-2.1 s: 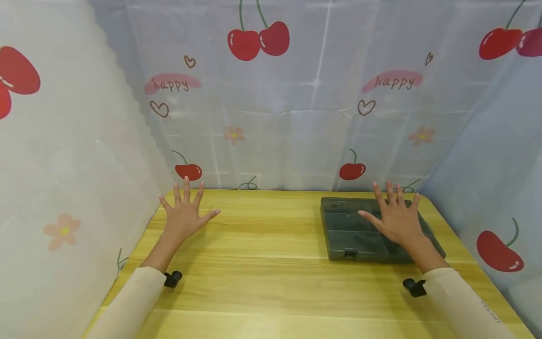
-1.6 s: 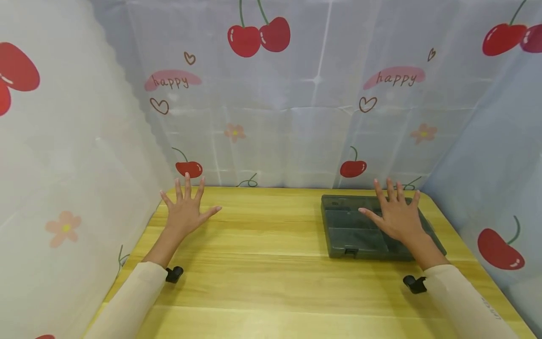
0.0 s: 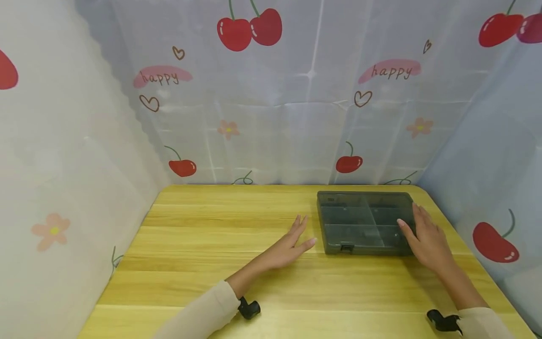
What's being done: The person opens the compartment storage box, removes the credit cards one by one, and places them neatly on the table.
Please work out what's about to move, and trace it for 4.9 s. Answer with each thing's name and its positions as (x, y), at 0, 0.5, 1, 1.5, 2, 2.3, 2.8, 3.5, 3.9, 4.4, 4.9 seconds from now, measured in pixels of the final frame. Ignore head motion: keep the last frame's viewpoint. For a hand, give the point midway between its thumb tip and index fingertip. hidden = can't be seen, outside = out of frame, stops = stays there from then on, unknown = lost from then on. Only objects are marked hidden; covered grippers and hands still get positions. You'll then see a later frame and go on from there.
gray translucent compartment storage box: (374, 222) (374, 222) (375, 222) (368, 224) (357, 228) (348, 229) (329, 233) (304, 236) (291, 237) (286, 236) (286, 236)
left hand: (313, 227) (325, 229) (327, 232) (320, 233) (308, 236) (298, 238) (278, 243) (251, 246) (238, 246) (232, 243) (234, 225)
right hand: (411, 212) (427, 218) (424, 224) (418, 227) (407, 231) (398, 231) (378, 235) (355, 240) (342, 241) (338, 241) (339, 245)

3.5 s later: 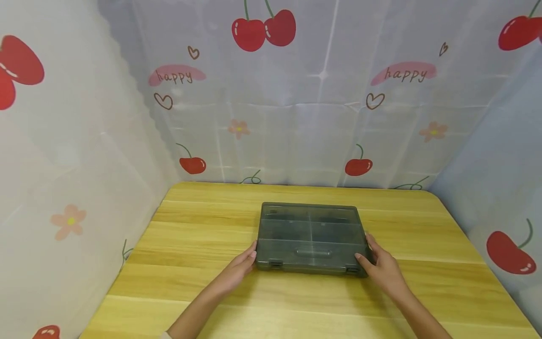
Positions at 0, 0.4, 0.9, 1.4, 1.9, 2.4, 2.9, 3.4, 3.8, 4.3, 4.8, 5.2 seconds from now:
gray translucent compartment storage box: (312, 237) (298, 238) (294, 237) stops
left hand: (259, 245) (246, 245) (240, 241) (241, 223) (246, 219) stops
right hand: (364, 244) (350, 244) (346, 243) (347, 248) (340, 259) (336, 265) (333, 270) (334, 270) (333, 270) (334, 276) (333, 278) (329, 274)

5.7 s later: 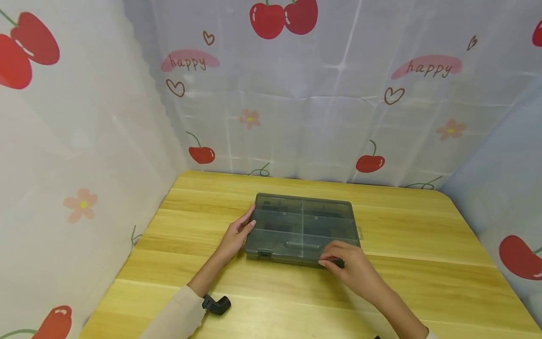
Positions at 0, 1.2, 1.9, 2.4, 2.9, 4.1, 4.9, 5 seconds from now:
right hand: (322, 264) (270, 256) stops

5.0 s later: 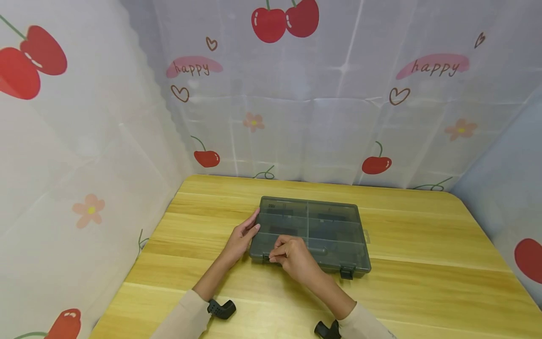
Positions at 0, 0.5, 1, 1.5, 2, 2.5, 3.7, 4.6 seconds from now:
left hand: (262, 217) (262, 217) (262, 217) (261, 217) (261, 217) (261, 217) (253, 240) (256, 245)
right hand: (271, 258) (271, 257) (271, 257) (271, 258) (272, 267) (271, 264) (372, 249) (371, 264)

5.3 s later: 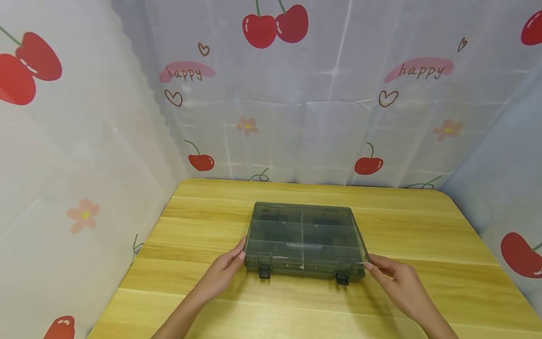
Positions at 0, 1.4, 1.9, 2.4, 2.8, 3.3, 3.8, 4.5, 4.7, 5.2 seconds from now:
left hand: (248, 245) (245, 221) (246, 207) (249, 195) (250, 192) (252, 191) (254, 199) stops
right hand: (367, 259) (374, 238) (375, 222) (374, 203) (368, 199) (363, 194) (356, 198) (352, 202) stops

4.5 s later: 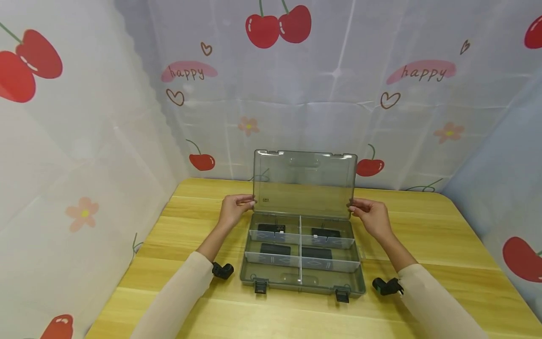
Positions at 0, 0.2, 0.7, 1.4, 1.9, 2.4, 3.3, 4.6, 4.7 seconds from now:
left hand: (257, 200) (257, 200) (257, 203) (257, 205) (254, 204) (248, 215) (248, 226) stops
right hand: (353, 204) (352, 205) (350, 205) (349, 210) (349, 210) (349, 212) (356, 211) (342, 221) (341, 221)

